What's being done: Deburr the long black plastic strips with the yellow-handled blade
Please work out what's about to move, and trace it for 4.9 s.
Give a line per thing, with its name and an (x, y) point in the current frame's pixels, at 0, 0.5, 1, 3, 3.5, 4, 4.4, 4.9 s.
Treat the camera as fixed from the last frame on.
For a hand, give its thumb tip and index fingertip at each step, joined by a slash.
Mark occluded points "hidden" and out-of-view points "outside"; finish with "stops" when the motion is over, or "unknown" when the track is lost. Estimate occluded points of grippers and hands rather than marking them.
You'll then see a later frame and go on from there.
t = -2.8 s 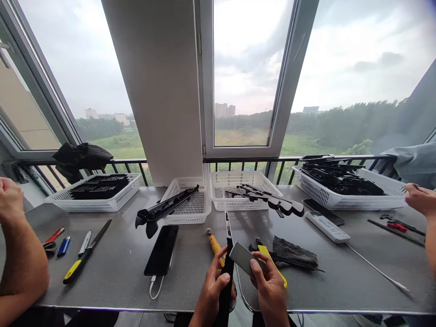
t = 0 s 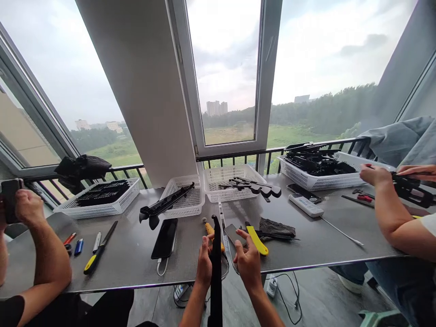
long black plastic strip: (216, 272) (216, 271) (223, 254) (213, 250) (213, 251) (219, 252) (219, 253) (217, 261)
orange-yellow rotary tool: (210, 231) (210, 231) (210, 231) hidden hidden hidden (243, 288) (241, 276)
left hand: (205, 236)/(217, 235) (204, 235)/(216, 236) (223, 243)/(226, 236) (207, 236)/(220, 232) (210, 236)/(222, 243) (216, 239)/(225, 249) (213, 238)/(225, 245) (209, 236)/(225, 254)

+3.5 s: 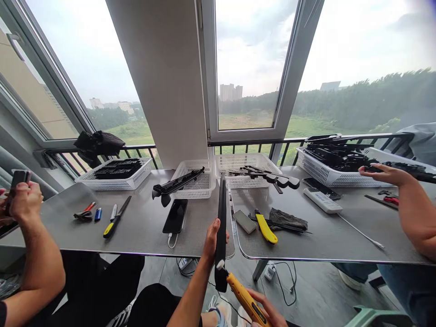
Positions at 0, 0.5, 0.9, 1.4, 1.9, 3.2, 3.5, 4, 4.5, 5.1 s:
long black plastic strip: (221, 232) (227, 234) (227, 234) (225, 241) (224, 245) (225, 243) (223, 247) stops
orange-yellow rotary tool: hidden hidden (249, 268) (248, 258) (249, 239) (251, 223) (246, 252) (247, 281) (249, 270) (254, 235)
left hand: (220, 218)/(230, 225) (226, 221)/(233, 231) (223, 219)/(233, 228) (219, 218)/(233, 236) (226, 220)/(231, 246) (226, 220)/(231, 247) (219, 217)/(230, 242) (224, 221)/(229, 244) stops

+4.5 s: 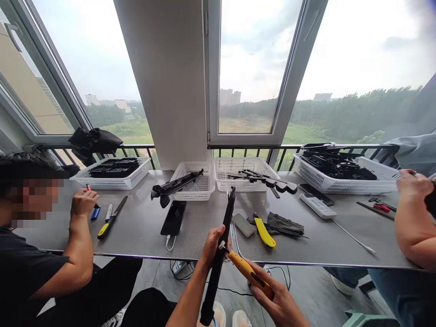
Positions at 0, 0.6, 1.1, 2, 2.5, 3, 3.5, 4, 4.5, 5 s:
orange-yellow rotary tool: (249, 273) (254, 238) (251, 239) (249, 315) (251, 292) (252, 272) (254, 251) (251, 245) (259, 306) (232, 227)
left hand: (224, 223)/(229, 247) (226, 224)/(228, 250) (225, 222)/(229, 249) (215, 216)/(225, 239) (214, 216)/(222, 239) (216, 217)/(224, 240) (225, 222)/(231, 246) (225, 221)/(231, 245) (215, 216)/(225, 239) (212, 216)/(224, 236)
right hand: (250, 284)/(244, 261) (251, 246)/(251, 231) (250, 248)/(250, 232) outside/(242, 298) unknown

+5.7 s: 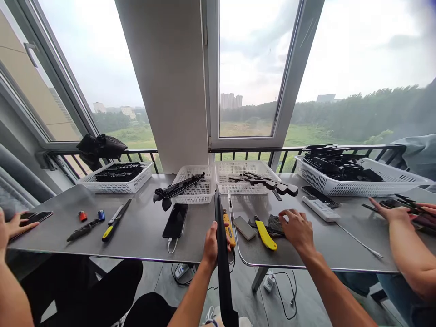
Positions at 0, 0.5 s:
dark grey abrasive cloth: (279, 224) (276, 206)
right hand: (280, 218)/(278, 219) (283, 203)/(282, 206)

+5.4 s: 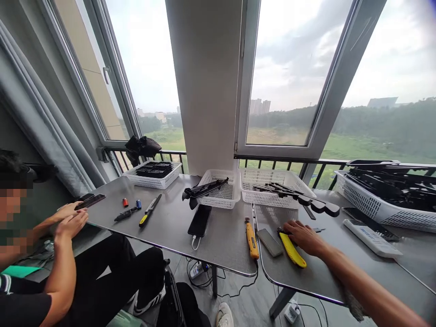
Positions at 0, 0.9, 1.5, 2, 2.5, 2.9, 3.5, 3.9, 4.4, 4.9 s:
long black plastic strip: hidden hidden hidden hidden (242, 285) (238, 283) (233, 279) (232, 279) (236, 279) (270, 277)
black caliper: (296, 233) (300, 232) (305, 230) (291, 247) (295, 284) (292, 294) (287, 287) (285, 286) (288, 286) (275, 266)
left hand: (127, 249)/(140, 241) (73, 210)/(69, 208) (69, 236)/(87, 224) unknown
right hand: (289, 235)/(284, 235) (299, 233)/(296, 227) (309, 229)/(306, 231) (295, 252)/(290, 244) (305, 294)/(288, 277) (308, 305)/(287, 285) (304, 298)/(287, 278) (302, 297)/(286, 277) (307, 298)/(290, 280) (298, 280)/(281, 261)

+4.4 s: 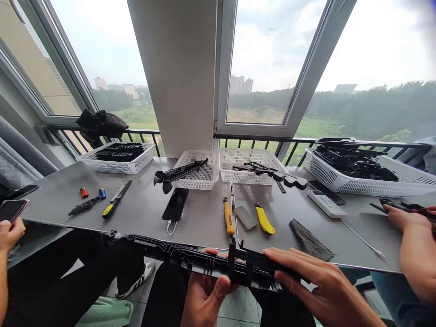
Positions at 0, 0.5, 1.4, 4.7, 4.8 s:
long black plastic strip: (208, 263) (242, 255) (250, 266) (268, 204) (267, 184)
black caliper: (258, 262) (247, 246) (245, 253) (284, 209) hidden
left hand: (224, 276)/(215, 255) (274, 275)/(266, 248) (293, 289)/(277, 256) (285, 205)/(277, 200) (285, 206)/(276, 199)
right hand: (274, 270)/(259, 255) (267, 257)/(253, 240) (260, 259)/(251, 244) (294, 222)/(281, 239) (287, 203)/(276, 219)

